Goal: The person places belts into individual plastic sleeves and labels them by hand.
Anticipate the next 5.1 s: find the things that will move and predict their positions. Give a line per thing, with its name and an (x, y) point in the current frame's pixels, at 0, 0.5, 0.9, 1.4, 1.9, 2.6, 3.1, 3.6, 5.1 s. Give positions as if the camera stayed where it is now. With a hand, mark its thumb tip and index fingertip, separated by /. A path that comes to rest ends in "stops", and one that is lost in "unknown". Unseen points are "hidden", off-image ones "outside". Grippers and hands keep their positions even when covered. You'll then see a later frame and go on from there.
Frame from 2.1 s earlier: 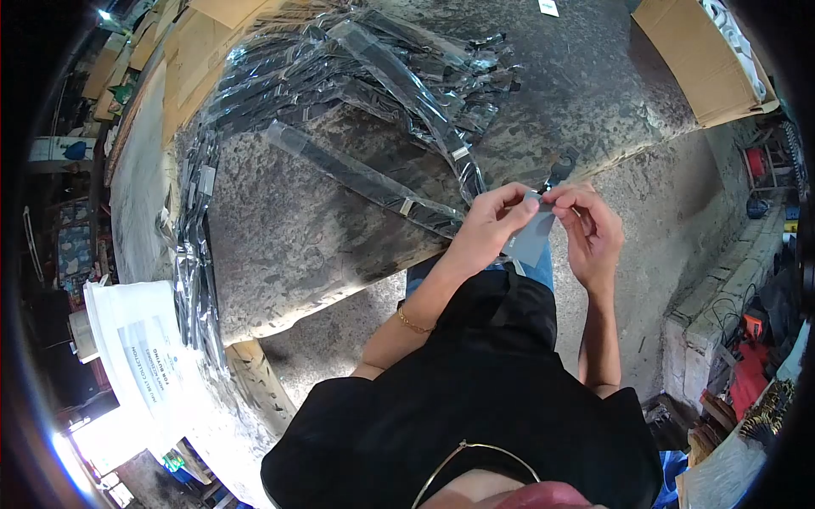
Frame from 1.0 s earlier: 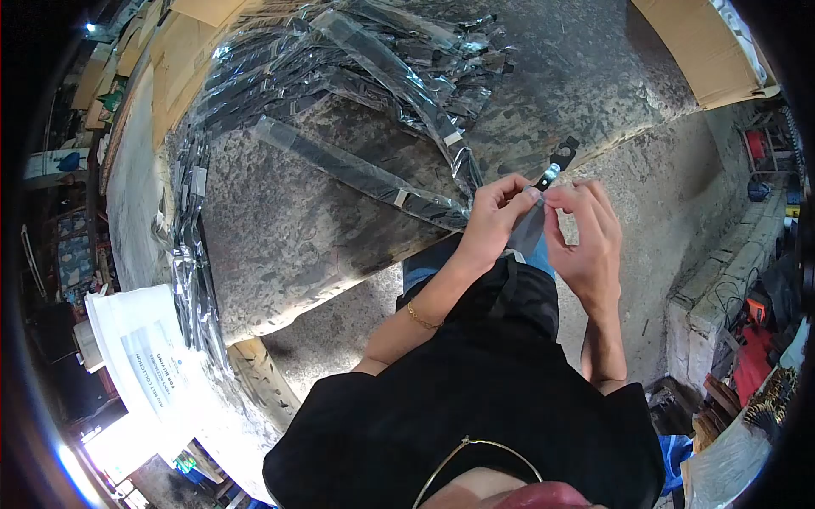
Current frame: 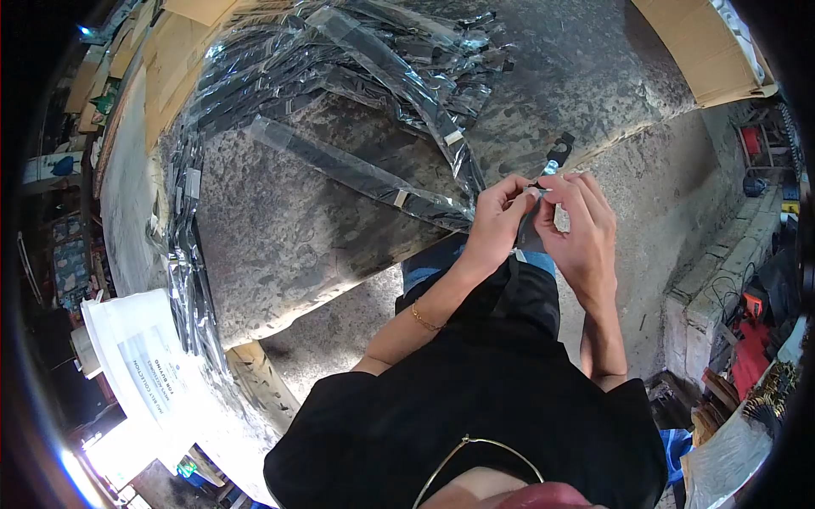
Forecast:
black belt in clear plastic sleeve: (436, 210) (436, 209) (440, 210) (446, 212) (450, 213) (451, 215) (461, 203) (459, 201) (524, 233)
gray paper tag: (528, 224) (543, 216) (569, 173) (564, 177) (559, 180) (553, 195) (570, 175) (586, 160) (591, 163)
left hand: (533, 192)/(538, 196) (540, 193)/(541, 194) (547, 220)/(551, 190) (533, 230)/(549, 211) (535, 206)/(536, 207) (551, 211)/(548, 187) (571, 181)/(570, 143) (578, 163)/(571, 146) (605, 126)/(600, 162)
right hand: (552, 205)/(548, 184) (560, 199)/(566, 180) (587, 178)/(595, 168) (587, 178)/(597, 170) (582, 181)/(591, 173) (572, 190)/(578, 181) (584, 190)/(591, 173) (613, 164)/(617, 155) (625, 124)/(619, 114)

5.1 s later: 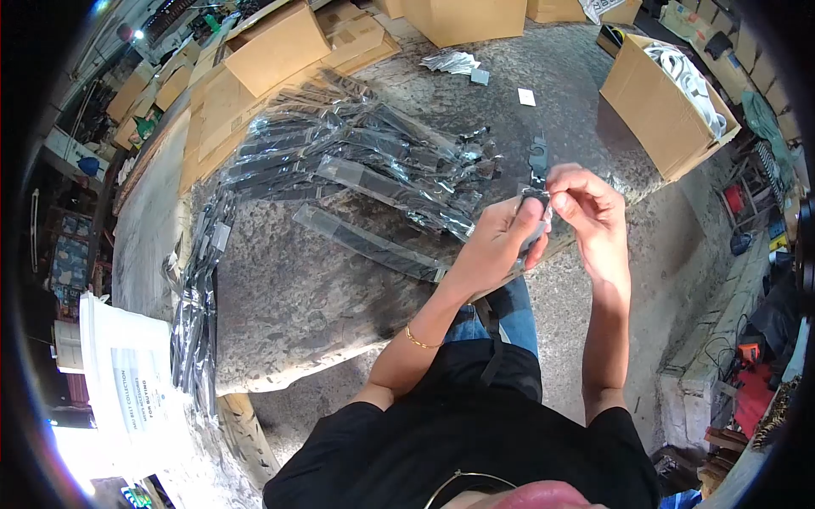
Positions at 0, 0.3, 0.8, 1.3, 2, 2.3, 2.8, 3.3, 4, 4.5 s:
black belt in clear plastic sleeve: (490, 282) (495, 261) (478, 279) (472, 274) (481, 237) (479, 236) (479, 241) (468, 174) (535, 245) (539, 228)
gray paper tag: (535, 232) (519, 229) (493, 214) (495, 215) (510, 153) (520, 119) (537, 61) (550, 6) (527, 116) (551, 100)
left hand: (540, 204)/(544, 232) (534, 199)/(544, 208) (466, 157)/(523, 178) (503, 155)/(519, 190) (528, 101)/(518, 91) (514, 95)/(502, 80) (532, 103)/(504, 74) (521, 157)/(522, 138) (513, 52)/(521, 44) (558, 80)/(542, 55)
right hand: (554, 200)/(550, 195) (560, 192)/(555, 177) (507, 174)/(495, 140) (563, 106)/(574, 91) (550, 62)/(546, 36) (526, 83)/(519, 56) (526, 52)/(518, 36) unknown

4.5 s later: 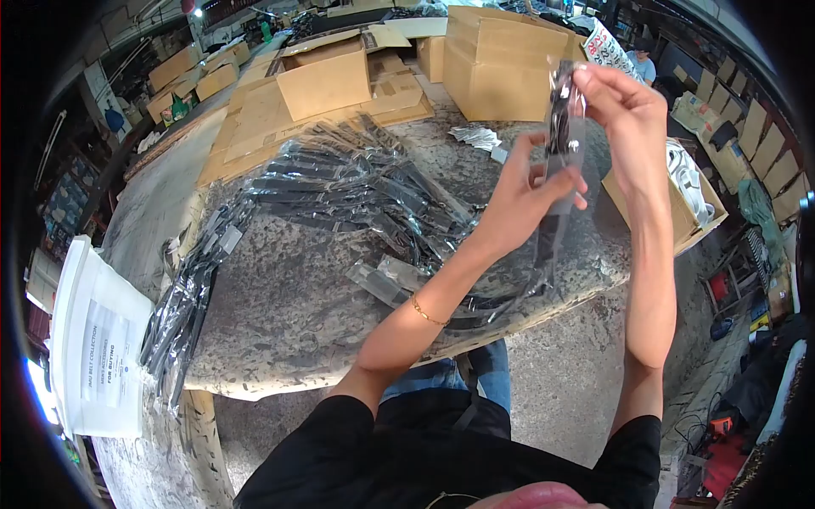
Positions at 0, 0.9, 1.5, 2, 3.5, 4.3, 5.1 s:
black belt in clear plastic sleeve: (537, 277) (528, 260) (515, 257) (514, 266) (513, 272) (520, 269) (541, 189)
gray paper tag: (560, 185) (551, 156) (538, 181) (547, 187) (535, 205) (557, 188) (569, 110)
left hand: (568, 170)/(560, 150) (561, 106)/(579, 132) (547, 143)/(551, 123) (542, 146)/(557, 173) (539, 167)/(555, 170) (547, 255)/(561, 248) (518, 316)/(540, 283)
right hand: (582, 77)/(572, 72) (572, 28)/(567, 22) (579, 44)/(557, 44) (554, 63)/(545, 64) (555, 74)/(542, 81) (616, 27)/(600, 44) unknown

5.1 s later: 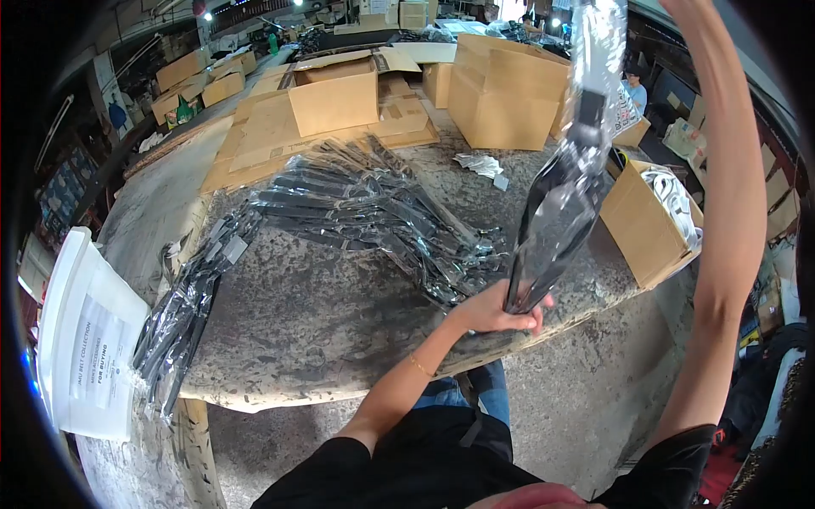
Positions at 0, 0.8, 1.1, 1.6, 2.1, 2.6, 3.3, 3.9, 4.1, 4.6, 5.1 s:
black belt in clear plastic sleeve: (558, 216) (240, 294) (200, 279) (206, 280) (206, 280) hidden hidden hidden hidden hidden hidden
gray paper tag: (579, 146) (310, 193) (231, 232) (237, 248) stops
black belt in clear plastic sleeve: hidden hidden hidden hidden (432, 235) (434, 225) (441, 295) (424, 306) (425, 306) (456, 304) (454, 329)
left hand: (531, 330)/(549, 300) (175, 378)/(168, 360) (152, 323)/(136, 311) (374, 317)/(367, 304) (466, 262)/(470, 241) (444, 242)/(452, 233) (505, 317)/(498, 290) (475, 326)/(484, 308) (477, 325)/(483, 306) (515, 311)/(517, 295) (508, 320)/(508, 305)
right hand: outside (340, 136)/(337, 135) (261, 200)/(266, 197) (487, 291)/(484, 291) (530, 270)/(528, 271) (543, 246)/(548, 244) (528, 293)/(526, 287) (534, 295)/(529, 286) (535, 291)/(528, 281) (542, 280)/(544, 274) (535, 277)/(536, 278)

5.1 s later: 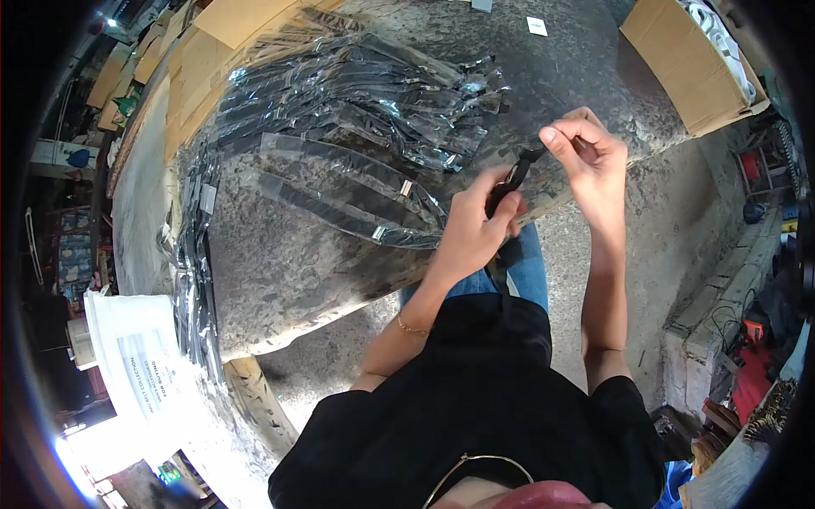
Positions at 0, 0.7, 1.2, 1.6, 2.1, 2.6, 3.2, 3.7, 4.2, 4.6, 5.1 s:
black belt in clear plastic sleeve: (427, 237) (388, 239) (387, 227) (380, 231) (397, 229) (396, 235) (389, 237) (392, 239) (400, 238) (394, 238) (401, 235)
gray paper tag with white back: (536, 25) (546, 40) (523, 116) (478, 239) (485, 243) (515, 205) (497, 218) (493, 214) (500, 210) (495, 207) (505, 225)
left hand: (515, 200)/(512, 175) (451, 211)/(457, 197) (445, 168)/(455, 156) (447, 187)/(452, 173) (474, 202)/(474, 192) (470, 194)/(471, 186) (480, 211)/(470, 193) (476, 207)/(464, 187) (485, 206)/(469, 182) (478, 208)/(464, 187) (487, 211)/(474, 189)
right hand: (546, 131)/(548, 132) (562, 62)/(555, 56) (481, 189)/(472, 160) (468, 204)/(463, 172) (502, 197)/(491, 193) (550, 163)/(542, 161) (501, 200)/(499, 192) (511, 206)/(501, 194) (511, 222)/(494, 195) (501, 220)/(488, 188) (503, 223)/(497, 207)

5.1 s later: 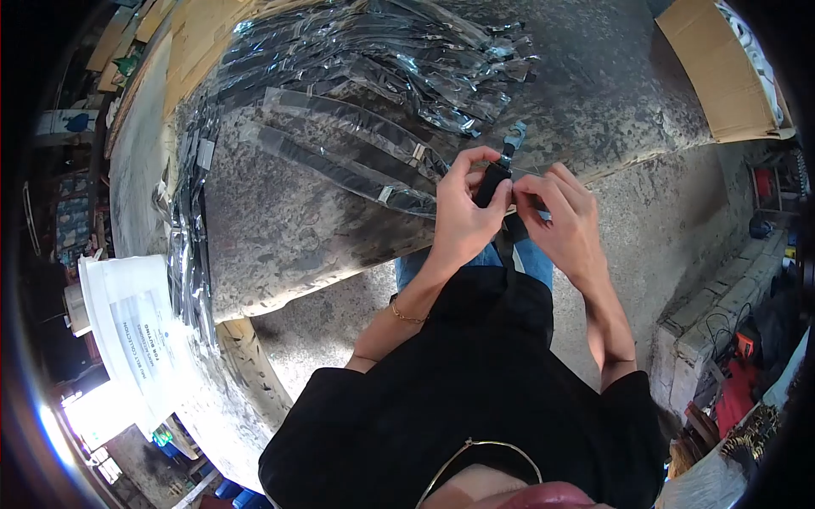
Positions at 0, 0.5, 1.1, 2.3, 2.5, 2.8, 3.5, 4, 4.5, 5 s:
black belt in clear plastic sleeve: (414, 202) (412, 201) (413, 201) (422, 195) (437, 187) (436, 181) (419, 203) (422, 204) (413, 204) (421, 202)
gray paper tag with white back: (525, 201) (545, 183) (527, 156) (554, 152) (583, 128) (583, 115) (576, 117) (589, 123) (563, 123) (579, 121)
left hand: (509, 185)/(497, 158) (506, 189)/(498, 139) (516, 213)/(490, 140) (552, 169)/(538, 115) (572, 146)/(556, 100) (564, 151)/(548, 122) (548, 166)/(530, 162) (557, 140)/(556, 148) (559, 154)/(554, 148) (581, 142)/(571, 139)
right hand: (526, 199)/(522, 182) (553, 190)/(544, 152) (551, 154)/(557, 140) (569, 156)/(579, 143) (590, 145)/(607, 123) (596, 129)/(616, 106) (605, 115)/(611, 106) (618, 124)/(625, 123) (594, 119)/(599, 116) (605, 126)/(608, 121)

